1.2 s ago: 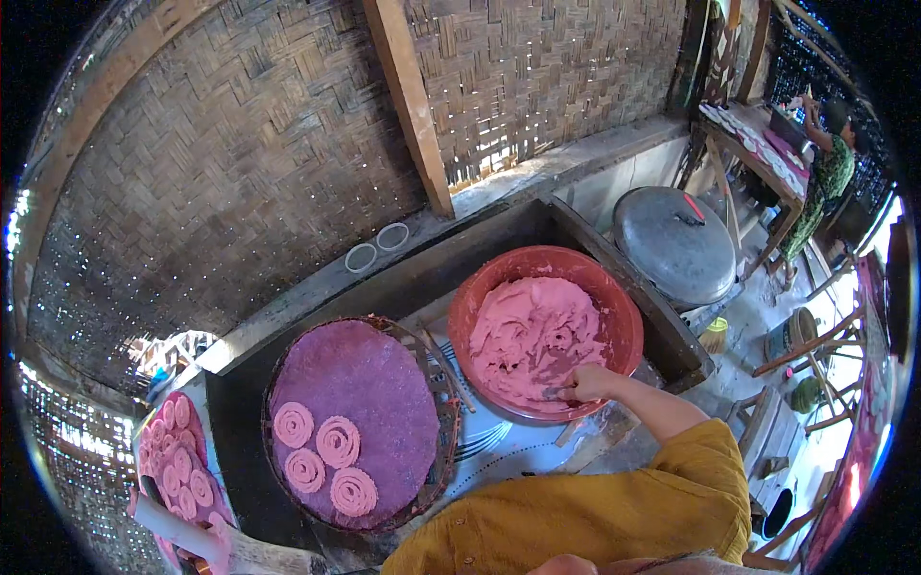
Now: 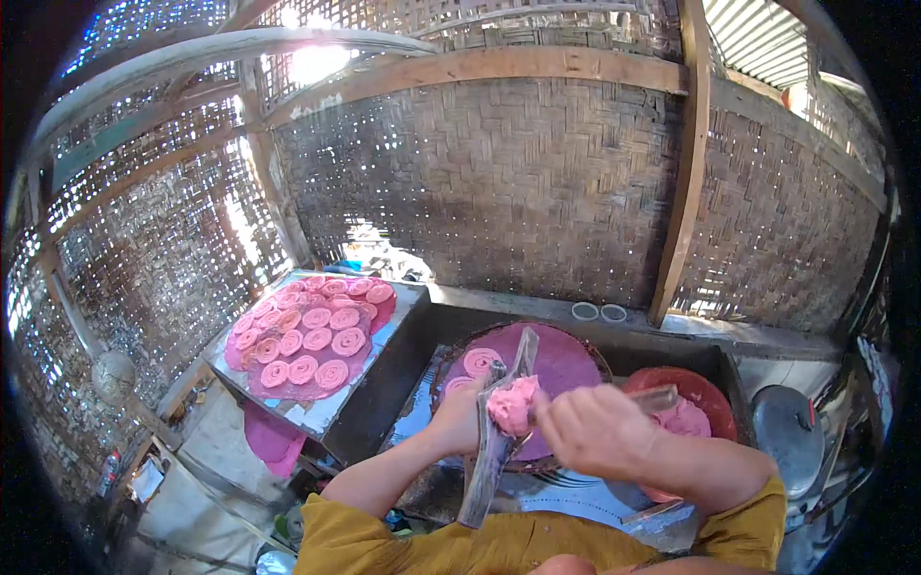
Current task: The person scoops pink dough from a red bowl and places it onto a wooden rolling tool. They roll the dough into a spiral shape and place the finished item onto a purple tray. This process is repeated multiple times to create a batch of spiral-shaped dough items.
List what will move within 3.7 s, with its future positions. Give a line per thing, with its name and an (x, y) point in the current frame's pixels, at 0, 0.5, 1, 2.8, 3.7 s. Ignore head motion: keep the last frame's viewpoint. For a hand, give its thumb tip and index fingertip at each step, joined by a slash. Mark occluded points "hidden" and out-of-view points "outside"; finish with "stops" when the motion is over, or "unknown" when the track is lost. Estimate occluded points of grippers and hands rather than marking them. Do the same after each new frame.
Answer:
wooden dough press: (497, 427) (480, 429) (506, 432) (601, 395) (593, 380)
flat dough spatula: (597, 408) (601, 393) (580, 416) (634, 360) (657, 390)
lump of pink dough: (512, 405) (498, 409) (525, 418) (614, 360) (608, 356)
left hand: (512, 429)/(515, 394) (494, 425)/(495, 396) (510, 426)/(513, 401) (581, 335)/(597, 332) (599, 362)/(596, 342)
right hand: (563, 427)/(547, 405) (635, 393)/(628, 382) (577, 425)/(569, 414) (652, 388)/(659, 375) (659, 408)/(674, 393)

